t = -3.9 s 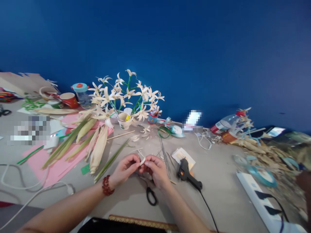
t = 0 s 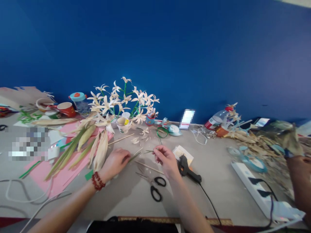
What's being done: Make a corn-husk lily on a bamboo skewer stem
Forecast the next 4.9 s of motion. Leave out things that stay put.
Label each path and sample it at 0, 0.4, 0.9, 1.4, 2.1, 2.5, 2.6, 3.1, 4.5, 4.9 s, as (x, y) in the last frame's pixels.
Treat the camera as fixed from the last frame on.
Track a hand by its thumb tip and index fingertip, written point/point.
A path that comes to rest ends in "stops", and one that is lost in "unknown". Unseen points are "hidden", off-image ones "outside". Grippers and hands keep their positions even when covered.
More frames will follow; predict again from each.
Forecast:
thin green stem: (150, 151) (148, 166) (149, 167) (149, 166) (146, 157) (150, 162) (151, 163) (149, 162) (149, 160) (149, 159)
left hand: (130, 157)/(131, 159) (146, 165)/(147, 167) (147, 166)/(146, 170) (147, 167)/(148, 169) (145, 160)/(144, 161) (148, 164)/(147, 166) (148, 165)/(147, 167) (147, 165)/(146, 166) (148, 162)/(148, 166) (148, 162)/(148, 164)
right hand: (154, 150)/(154, 151) (150, 164)/(150, 163) (150, 166)/(152, 166) (152, 166)/(151, 167) (155, 158)/(158, 164) (156, 159)/(157, 165) (154, 162)/(157, 168) (152, 164)/(151, 162) (185, 168)/(184, 161) (189, 176)/(189, 164)

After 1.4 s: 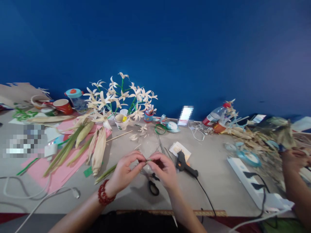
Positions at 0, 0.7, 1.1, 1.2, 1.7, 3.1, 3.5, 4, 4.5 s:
thin green stem: (147, 161) (144, 153) (148, 158) (148, 159) (147, 158) (147, 156) stops
black hot glue gun: (183, 164) (183, 164) (183, 164) (183, 164) (183, 164) (183, 162) (182, 164) (186, 158) (213, 152)
left hand: (145, 162)/(145, 164) (142, 156)/(142, 157) (145, 160)/(145, 161) (145, 161)/(145, 162) (144, 161)/(144, 162) (146, 158)/(146, 161) stops
right hand: (150, 162)/(148, 162) (153, 154)/(156, 160) (154, 155)/(154, 161) (151, 158)/(155, 163) (150, 160)/(149, 158) (182, 163)/(181, 157) (187, 171)/(186, 160) (191, 165)/(187, 159) (215, 155)/(206, 154)

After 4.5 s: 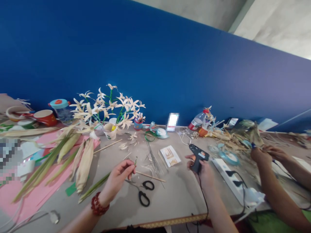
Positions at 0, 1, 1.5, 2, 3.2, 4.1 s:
black hot glue gun: (198, 155) (151, 178) stops
left hand: (134, 165)/(135, 168) (133, 168)/(132, 172) stops
right hand: (199, 158)/(192, 157) (145, 183)/(146, 184) (145, 181)/(146, 183) (144, 181)/(146, 183) (145, 180)/(147, 182) (145, 181)/(149, 183)

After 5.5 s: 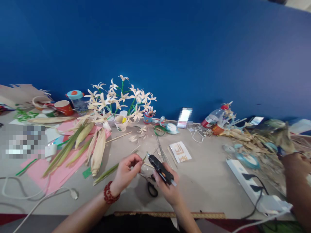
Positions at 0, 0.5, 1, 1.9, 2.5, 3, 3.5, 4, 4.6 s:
white corn-husk petal: (133, 138) (133, 138) (133, 138) (133, 138) (133, 138) (133, 138) (137, 138) (144, 153) (148, 160)
thin green stem: (145, 157) (145, 157) (145, 158) (144, 157) (132, 157) (128, 152) (124, 151) (136, 159) (142, 162)
black hot glue gun: (162, 170) (161, 170) (161, 169) (159, 171) (182, 162) (181, 168) stops
left hand: (142, 161)/(141, 166) (142, 160)/(141, 166) (143, 160)/(141, 166) (142, 161)/(141, 166) (129, 158)/(128, 164) (126, 154)/(126, 157) (123, 154)/(124, 158) (133, 161)/(133, 168) (140, 165)/(138, 172)
right hand: (155, 173)/(158, 176) (155, 173)/(157, 176) (155, 172)/(157, 177) (154, 174)/(157, 178) (185, 170)/(184, 163) (153, 148)/(153, 149) (138, 140)/(139, 141) (144, 154)/(147, 155) (147, 156)/(150, 158)

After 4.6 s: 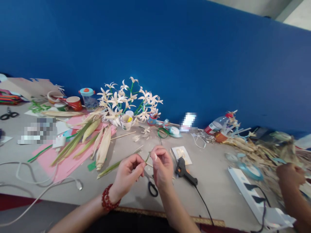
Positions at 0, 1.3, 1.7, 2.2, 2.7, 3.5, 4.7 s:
white corn-husk petal: (155, 156) (153, 153) (153, 153) (147, 151) (144, 150) (148, 150) (153, 152)
right hand: (152, 154)/(155, 156) (152, 154)/(154, 155) (152, 153)/(153, 154) (156, 156)/(154, 153) (147, 162)/(147, 162) (148, 161)/(149, 162) (151, 159)/(152, 163)

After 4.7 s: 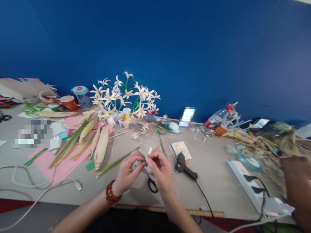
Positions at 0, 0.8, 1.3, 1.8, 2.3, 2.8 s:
white corn-husk petal: (149, 151) (149, 152) (146, 147) (142, 143) (144, 145) (146, 144)
thin green stem: (147, 159) (147, 159) (144, 154) (141, 150) (142, 151) (143, 152)
black hot glue gun: (183, 166) (183, 166) (181, 160) (182, 166) (192, 156) (170, 164)
left hand: (145, 163)/(146, 164) (144, 163)/(145, 165) (144, 158)/(143, 161) (140, 154)/(140, 156) (142, 155)/(141, 158) (143, 155)/(142, 158)
right hand: (149, 158)/(150, 161) (149, 158)/(150, 162) (179, 161)/(178, 165) (186, 173)/(186, 163) (194, 162)/(190, 159) (164, 173)/(161, 171)

